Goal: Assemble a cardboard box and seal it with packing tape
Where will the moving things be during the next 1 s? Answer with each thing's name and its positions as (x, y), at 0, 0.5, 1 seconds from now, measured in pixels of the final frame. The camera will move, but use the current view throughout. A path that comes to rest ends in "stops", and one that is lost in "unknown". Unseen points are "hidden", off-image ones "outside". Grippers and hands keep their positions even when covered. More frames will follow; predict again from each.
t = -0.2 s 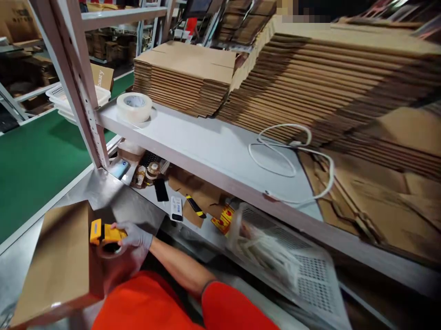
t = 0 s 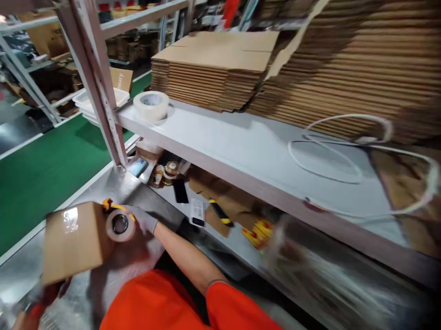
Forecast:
brown cardboard box: hidden (75, 250) (88, 259)
yellow tape dispenser with tape roll: (119, 223) (131, 237) (144, 254)

